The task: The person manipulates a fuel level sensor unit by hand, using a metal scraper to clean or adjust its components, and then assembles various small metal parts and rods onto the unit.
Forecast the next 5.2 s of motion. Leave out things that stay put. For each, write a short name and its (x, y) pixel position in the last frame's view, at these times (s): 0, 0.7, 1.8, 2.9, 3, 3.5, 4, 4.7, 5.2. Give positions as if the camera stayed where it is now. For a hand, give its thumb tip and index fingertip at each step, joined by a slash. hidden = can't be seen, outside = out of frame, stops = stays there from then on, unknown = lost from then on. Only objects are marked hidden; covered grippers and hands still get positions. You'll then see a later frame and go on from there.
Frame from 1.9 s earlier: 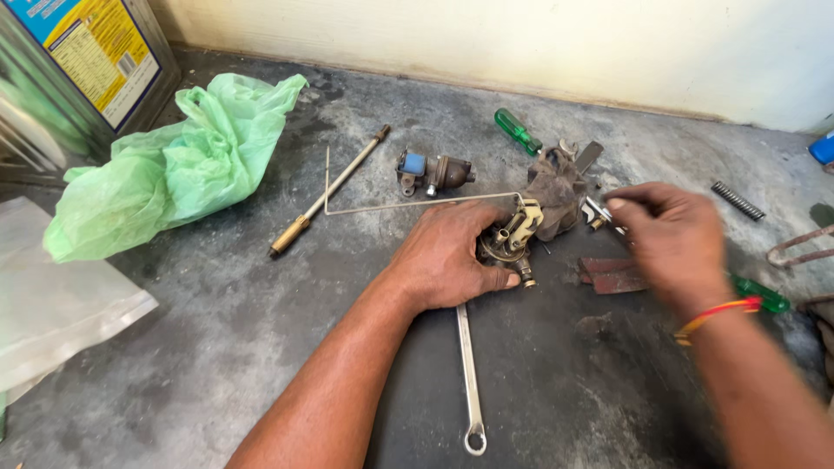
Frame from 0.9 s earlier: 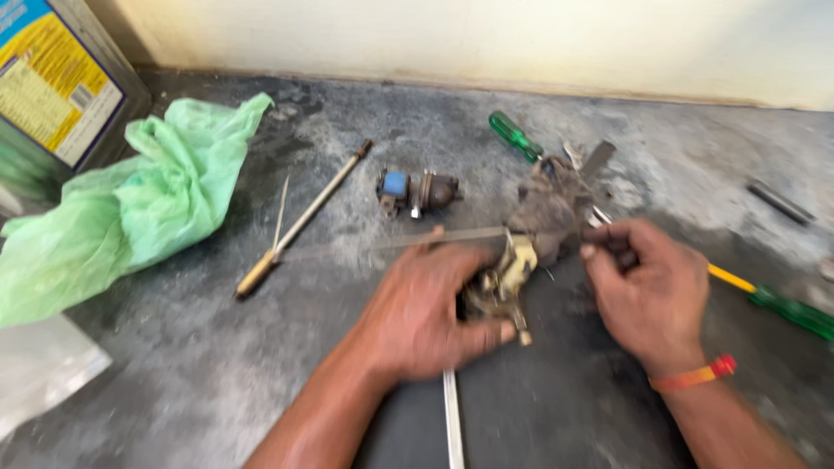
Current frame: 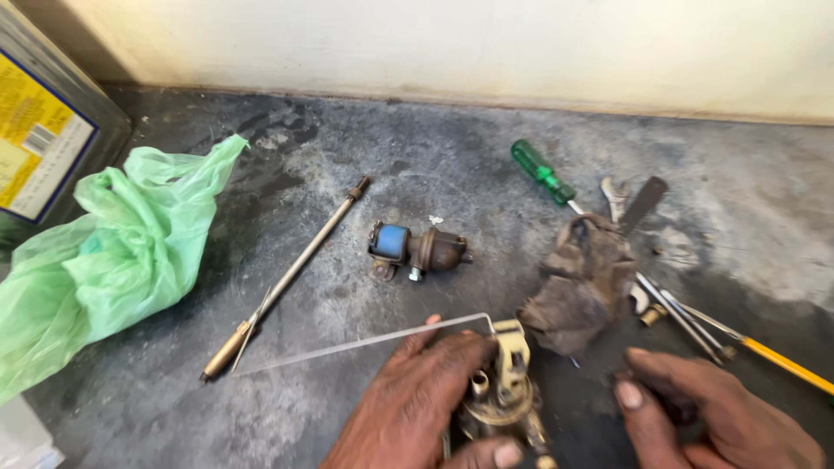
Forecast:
fuel level sensor unit with wire arm: (503, 388) (525, 423) (523, 402) (517, 392) (514, 392) (513, 388) stops
flat metal scraper blade: (641, 206) (641, 206) (641, 206) outside (824, 414) outside outside outside outside
left hand: (504, 434)/(482, 346) outside/(520, 383) (538, 443)/(503, 385) (531, 438)/(505, 377) (531, 434)/(506, 365) (535, 429)/(511, 353) (531, 429)/(508, 360) (533, 425)/(508, 351) (537, 429)/(506, 350)
right hand: (632, 385)/(648, 357) (611, 370)/(616, 345) (673, 299)/(679, 282) (827, 292)/outside (756, 385)/(811, 388) outside/(651, 464) (601, 455)/(626, 447) (612, 450)/(643, 446) (615, 453)/(644, 443)

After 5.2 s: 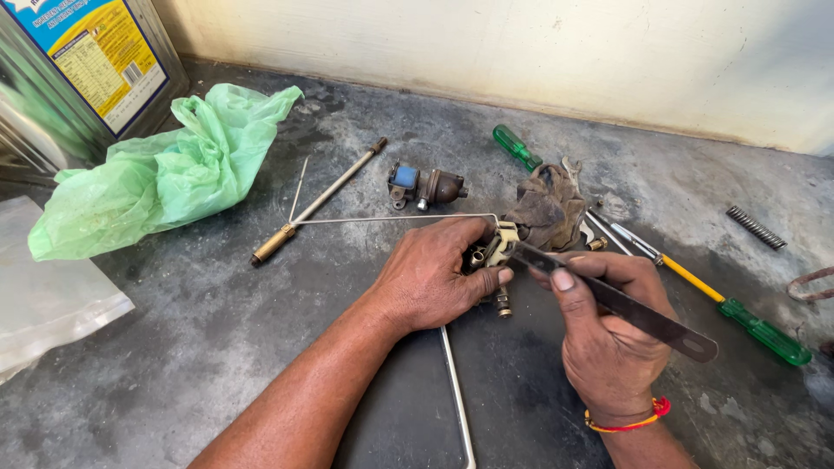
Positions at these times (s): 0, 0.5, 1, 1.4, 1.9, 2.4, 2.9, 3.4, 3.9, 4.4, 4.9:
flat metal scraper blade: (614, 300) (608, 310) (608, 303) (606, 298) (611, 289) (610, 285) (611, 278) (606, 275) (602, 277) (625, 277) (622, 285)
left hand: (510, 277)/(489, 233) (512, 276)/(489, 234) (510, 278)/(491, 232) (510, 276)/(488, 237) (511, 277)/(488, 234) (519, 282)/(486, 235) (518, 284)/(476, 247) (512, 292)/(486, 242) (506, 293)/(486, 241) (519, 293)/(498, 236) (514, 284)/(493, 258)
right hand: (561, 271)/(579, 262) (557, 287)/(569, 270) (557, 281)/(567, 266) (559, 278)/(569, 261) (564, 270)/(572, 250) (565, 265)/(575, 246) (586, 253)/(585, 242) (581, 253)/(578, 245) (565, 257)/(565, 250) (553, 256)/(573, 235) (552, 260)/(562, 242)

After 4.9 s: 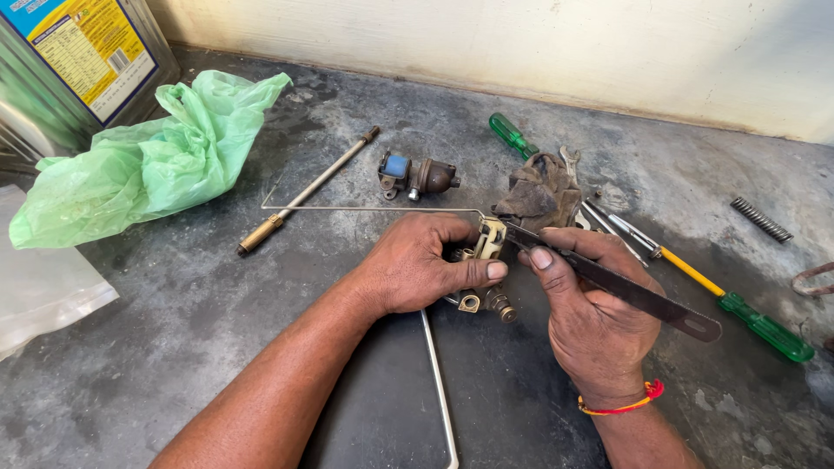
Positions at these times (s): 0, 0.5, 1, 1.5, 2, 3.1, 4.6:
fuel level sensor unit with wire arm: (483, 254) (483, 257) (481, 265) (485, 261) (480, 265) (480, 275) (479, 268)
flat metal scraper blade: (610, 280) (601, 284) (616, 279) (653, 274) (618, 283) stops
left hand: (502, 279)/(484, 252) (506, 287)/(483, 262) (502, 299)/(478, 267) (505, 290)/(484, 266) (499, 285)/(485, 269) (495, 297)/(489, 272) (495, 302)/(481, 263)
right hand: (540, 254)/(550, 236) (531, 251)/(543, 234) (540, 254)/(550, 241) (580, 248)/(598, 233) (536, 269)/(544, 253) (534, 273)/(540, 258) (558, 246)/(565, 233)

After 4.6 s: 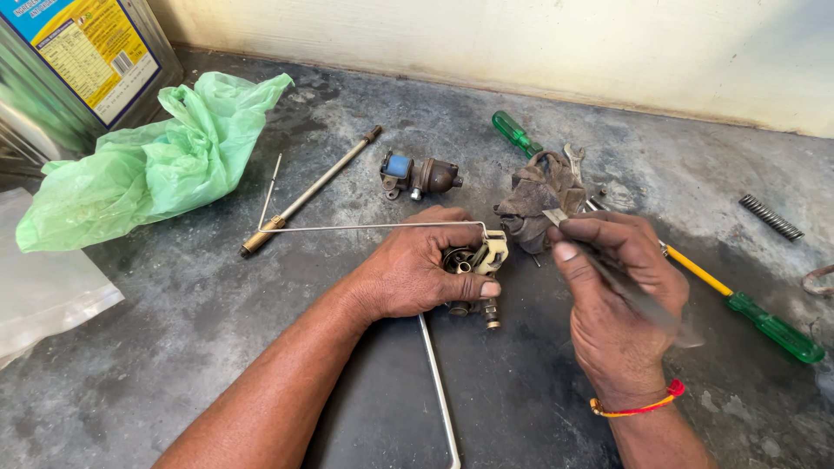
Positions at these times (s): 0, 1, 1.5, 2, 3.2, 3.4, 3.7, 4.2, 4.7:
fuel level sensor unit with wire arm: (481, 264) (487, 260) (486, 260) (482, 265) (483, 261) (483, 264) (482, 261) (484, 262) (494, 250)
flat metal scraper blade: (623, 280) (570, 258) (607, 282) (587, 273) (569, 261) (575, 259) (556, 262) (548, 261) (558, 273)
dirty brown rag: (542, 195) (542, 199) (562, 206) (546, 201) (529, 192) stops
left hand: (497, 299)/(483, 259) (508, 298)/(488, 232) (508, 289)/(474, 231) (501, 296)/(466, 249) (502, 295)/(472, 245) (502, 300)/(473, 245) (501, 296)/(474, 242) (512, 297)/(478, 247) (516, 279)/(491, 233)
right hand: (560, 243)/(568, 229) (540, 246)/(567, 200) (565, 255)/(595, 206) (556, 257)/(573, 205) (542, 258)/(570, 205) (557, 246)/(581, 201) (561, 244)/(568, 195) (564, 259)/(562, 192) (573, 242)/(626, 194)

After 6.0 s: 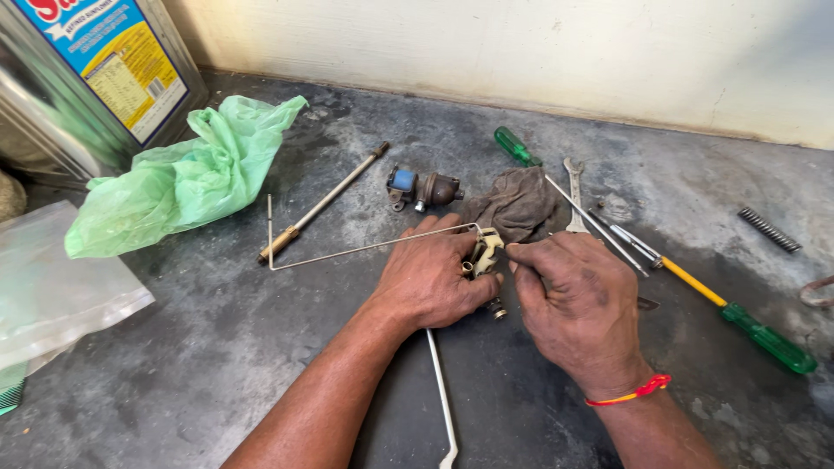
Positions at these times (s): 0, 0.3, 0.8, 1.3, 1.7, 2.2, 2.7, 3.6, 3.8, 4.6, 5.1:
small dark piece of sandpaper: (509, 255) (512, 250) (507, 256) (531, 262) (495, 280) (494, 281) (494, 281) (499, 278) (497, 279) (501, 266) (506, 262)
right hand: (521, 261)/(517, 249) (523, 253)/(523, 239) (517, 255)/(513, 241) (518, 279)/(524, 252) (500, 302)/(501, 275) (502, 296)/(507, 274) (501, 296)/(506, 275) (507, 290)/(513, 270) (503, 291)/(508, 271) (505, 278)/(511, 261) (514, 268)/(516, 255)

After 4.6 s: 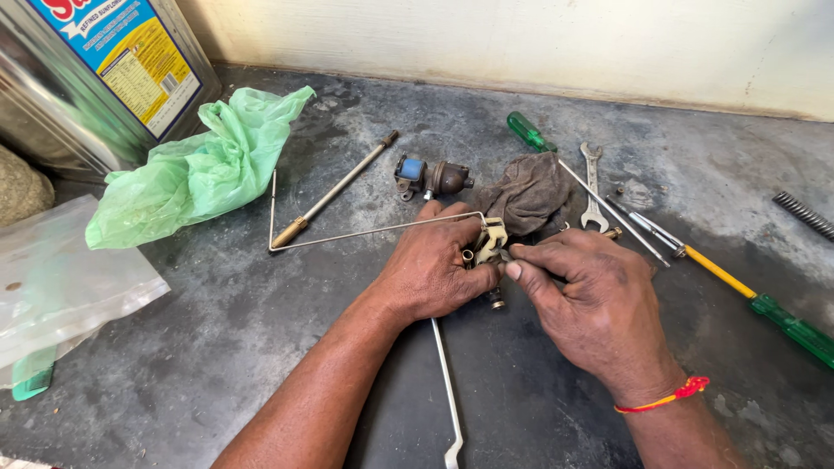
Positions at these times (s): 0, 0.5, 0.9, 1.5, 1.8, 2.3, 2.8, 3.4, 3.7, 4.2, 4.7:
small dark piece of sandpaper: (507, 257) (512, 252) (496, 268) (502, 257) (507, 259) (505, 260) (486, 265) (529, 243) (528, 241) (513, 247) (521, 242)
left hand: (491, 276)/(478, 256) (495, 276)/(480, 258) (498, 283)/(477, 254) (502, 274)/(476, 256) (497, 275)/(480, 253) (501, 278)/(486, 241) (487, 255)/(468, 224) (512, 275)/(487, 258) (514, 271)/(494, 247) (514, 264)/(493, 264) (515, 268)/(494, 254)
right hand: (511, 269)/(517, 252) (520, 259)/(523, 246) (505, 278)/(507, 266) (513, 264)/(514, 252) (507, 273)/(515, 248) (510, 275)/(517, 250) (486, 275)/(497, 259) (536, 251)/(533, 232) (537, 249)/(543, 228) (524, 251)/(526, 239) (531, 247)/(531, 232)

